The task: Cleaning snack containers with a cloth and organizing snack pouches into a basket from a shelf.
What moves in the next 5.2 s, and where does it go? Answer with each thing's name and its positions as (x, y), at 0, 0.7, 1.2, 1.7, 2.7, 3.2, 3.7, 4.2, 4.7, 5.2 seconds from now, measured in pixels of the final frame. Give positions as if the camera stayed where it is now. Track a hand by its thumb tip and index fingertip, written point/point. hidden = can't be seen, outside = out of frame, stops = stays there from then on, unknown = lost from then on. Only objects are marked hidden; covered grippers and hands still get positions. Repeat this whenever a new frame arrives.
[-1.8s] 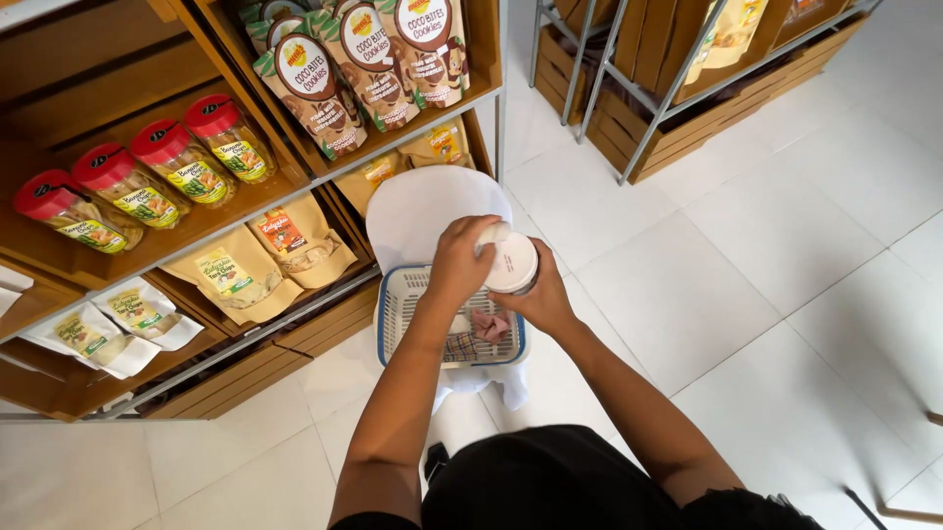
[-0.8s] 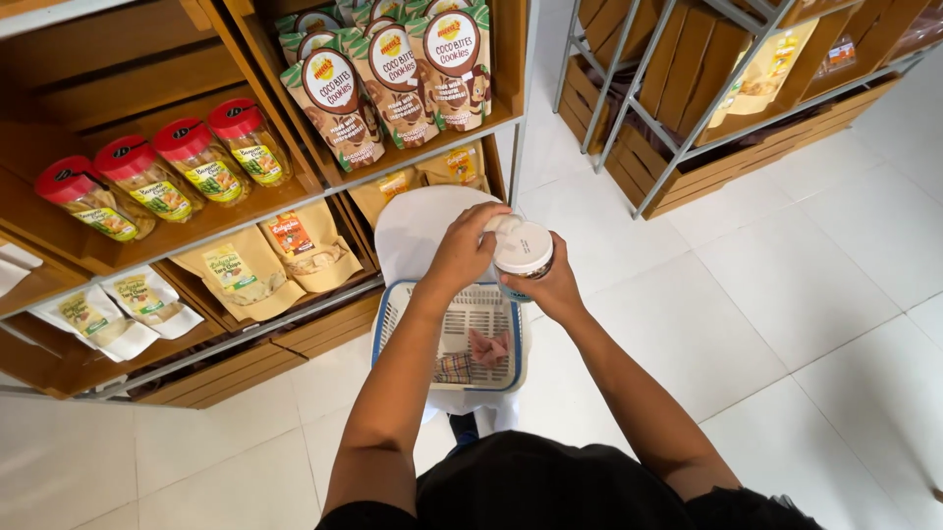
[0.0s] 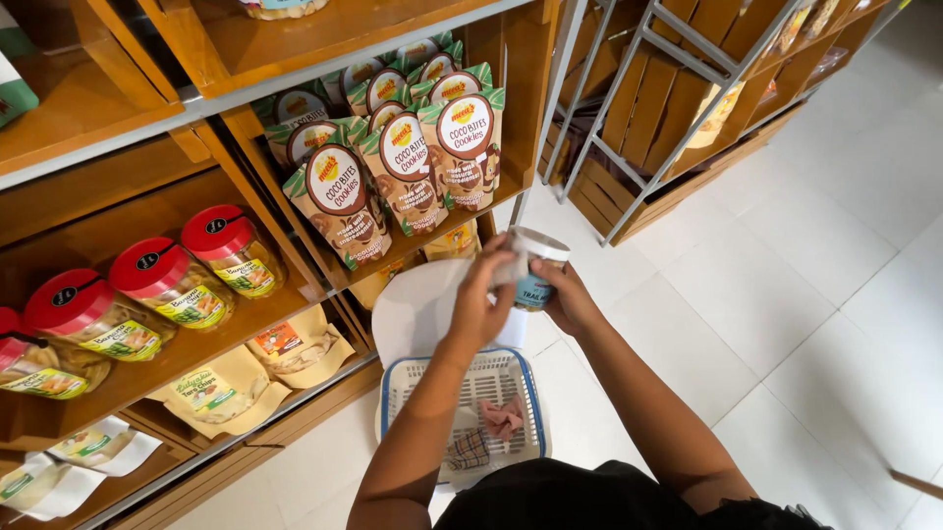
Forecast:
trail mix jar with white lid: (536, 269) (557, 220) (585, 218) (568, 224) (606, 224) (591, 221) (640, 227) (646, 225) (570, 263) (547, 161)
off-white cleaning cloth: (508, 269) (501, 236) (585, 224) (519, 248) (593, 238) (543, 256) (571, 227) (607, 211) (595, 211) (470, 190)
left hand: (513, 279)/(517, 256) (508, 236)/(495, 222) (591, 235)/(599, 204) (519, 229)/(528, 223) (596, 254)/(604, 226) (536, 233)/(544, 225) (580, 226)/(557, 208) (613, 209)/(602, 186) (587, 220)/(614, 190) (468, 186)/(454, 155)
right hand: (532, 258)/(530, 254) (565, 236)/(585, 185) (591, 220)/(590, 198) (581, 240)/(583, 185) (615, 224)/(603, 199) (615, 246)/(623, 184) (654, 244)/(654, 188) (650, 239)/(641, 191) (575, 277)/(559, 225) (558, 188)/(552, 127)

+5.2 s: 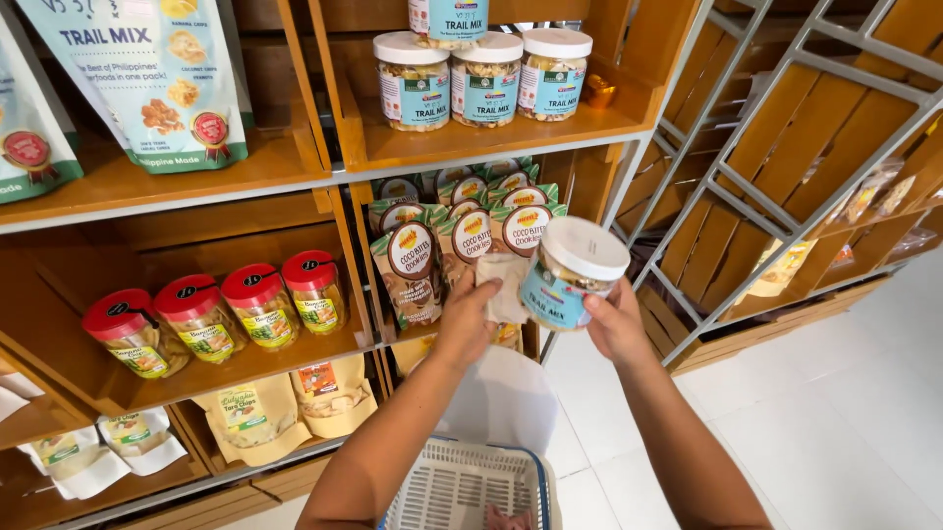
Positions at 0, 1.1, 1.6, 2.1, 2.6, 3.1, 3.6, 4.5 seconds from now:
trail mix jar with white lid: (572, 274) (540, 3) (529, 10) (529, 17) outside stops
off-white cleaning cloth: (502, 286) (493, 53) (476, 69) (471, 93) (441, 123) (439, 177) (467, 316) (517, 493)
left hand: (500, 282)/(495, 255) (496, 61)/(487, 28) (478, 75)/(469, 42) (468, 99)/(457, 63) (437, 130)/(428, 94) (432, 185)/(426, 147) (474, 320)/(470, 299) (529, 496)/(502, 468)
right hand: (578, 299)/(583, 247) (555, 4)/outside (553, 14)/outside (525, 50)/outside (518, 61)/outside (512, 65)/(543, 16) (489, 321)/(485, 300) (519, 499)/(519, 492)

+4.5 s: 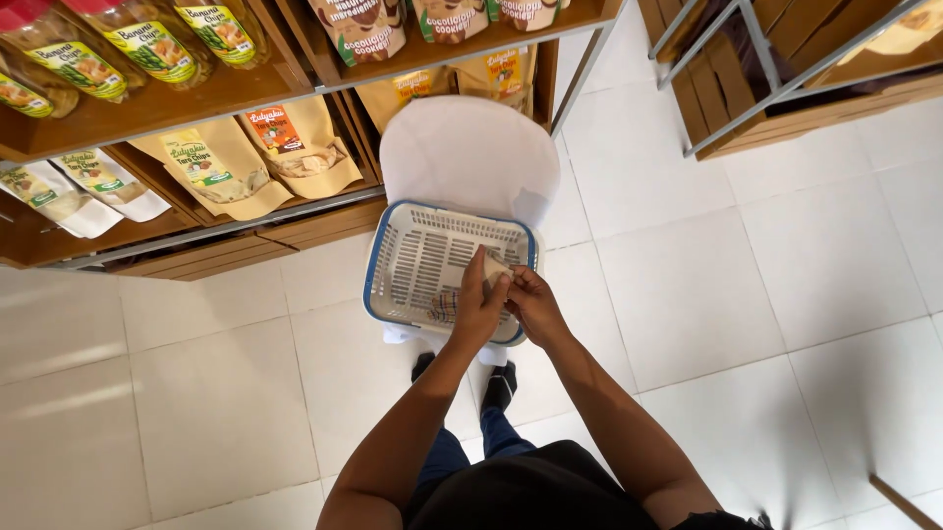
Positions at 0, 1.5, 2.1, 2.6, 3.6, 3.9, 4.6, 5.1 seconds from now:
off-white cleaning cloth: (495, 272) (365, 301) (263, 310) (366, 6) outside outside outside outside
left hand: (508, 277)/(483, 246) (374, 312)/(372, 274) (271, 322)/(276, 274) (391, 34)/outside outside outside outside outside
right hand: (496, 279)/(497, 272) (447, 328)/(452, 308) (425, 292)/(422, 270) outside outside outside outside outside

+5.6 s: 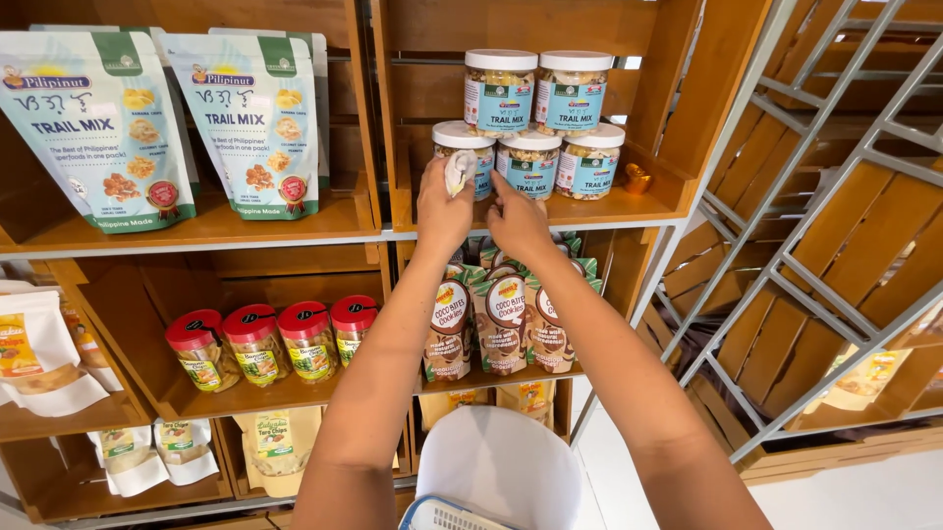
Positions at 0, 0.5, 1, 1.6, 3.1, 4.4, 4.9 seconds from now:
off-white cleaning cloth: (460, 171) (461, 172) (485, 280) (441, 484) outside (518, 426) (501, 440)
left hand: (471, 181)/(456, 159) (471, 179)/(458, 157) (492, 296)/(490, 258) (450, 490)/(451, 472) outside (519, 419)/(522, 414) (493, 435)/(496, 425)
right hand: (495, 211)/(495, 173) (496, 209)/(492, 172) (513, 301)/(504, 286) (599, 507)/(601, 485) outside/(502, 517) (566, 424)/(569, 417) (556, 430)/(563, 420)

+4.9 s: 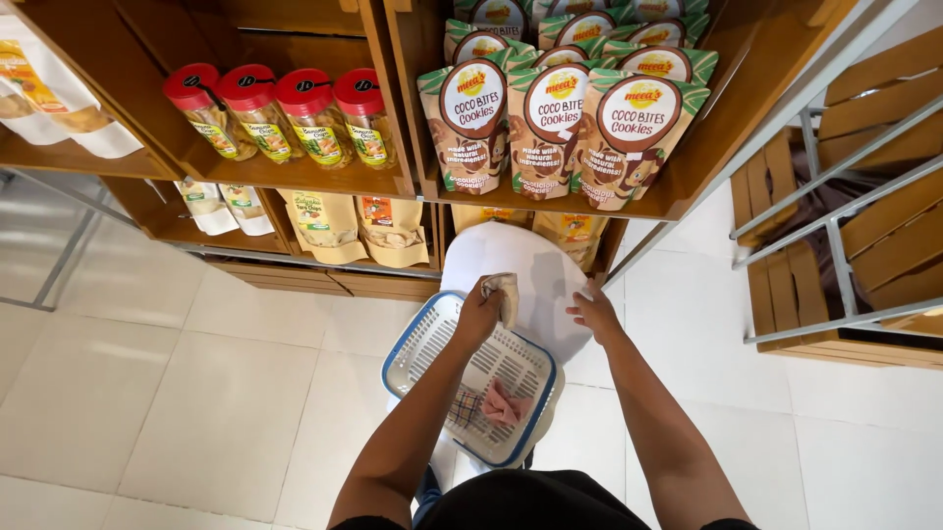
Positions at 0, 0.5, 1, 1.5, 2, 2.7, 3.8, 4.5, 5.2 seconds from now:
off-white cleaning cloth: (504, 296) (503, 287) (503, 329) (531, 329) (543, 351) (465, 445) (481, 464) hidden hidden
plaid cloth: (466, 406) (466, 406) (466, 406) (466, 406) (466, 406) (466, 406) (466, 406) (466, 435) (492, 440)
left hand: (497, 290)/(504, 279) (500, 295)/(495, 261) (500, 321)/(505, 298) (530, 329)/(529, 309) (542, 354)/(541, 332) (460, 444)/(472, 423) (475, 426)/(476, 423) (464, 438)/(465, 430) (511, 500)/(521, 482)
right hand: (576, 293)/(590, 283) (555, 309)/(566, 294) (584, 311)/(589, 294) (563, 328)/(560, 316) (571, 340)/(566, 334) (519, 446)/(518, 436) (498, 455)/(503, 453) (515, 456)/(494, 456) (578, 514)/(555, 485)

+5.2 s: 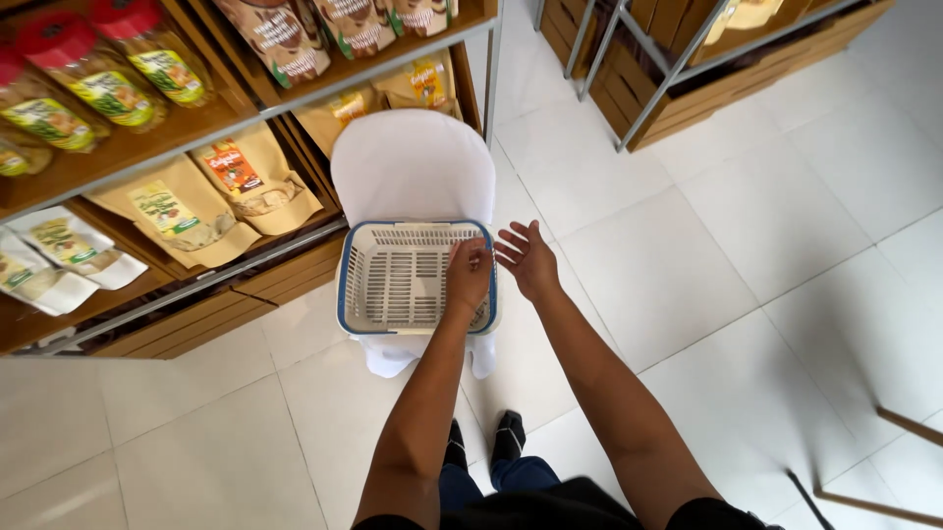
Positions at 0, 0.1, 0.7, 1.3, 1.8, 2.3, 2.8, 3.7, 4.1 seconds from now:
Coco Bites Cookies pouch: (420, 10) (420, 10) (420, 10) (420, 10) outside outside (428, 69) (409, 241) (400, 256)
left hand: (487, 248)/(487, 236) (485, 236)/(483, 221) (429, 124)/(425, 102) outside outside outside (345, 36)/(356, 38) (345, 223)/(355, 222) (346, 224)/(350, 221)
right hand: (540, 220)/(514, 222) (545, 198)/(518, 200) (496, 123)/(484, 125) outside outside outside (472, 10)/(466, 24) (436, 217)/(438, 218) (413, 235)/(420, 238)

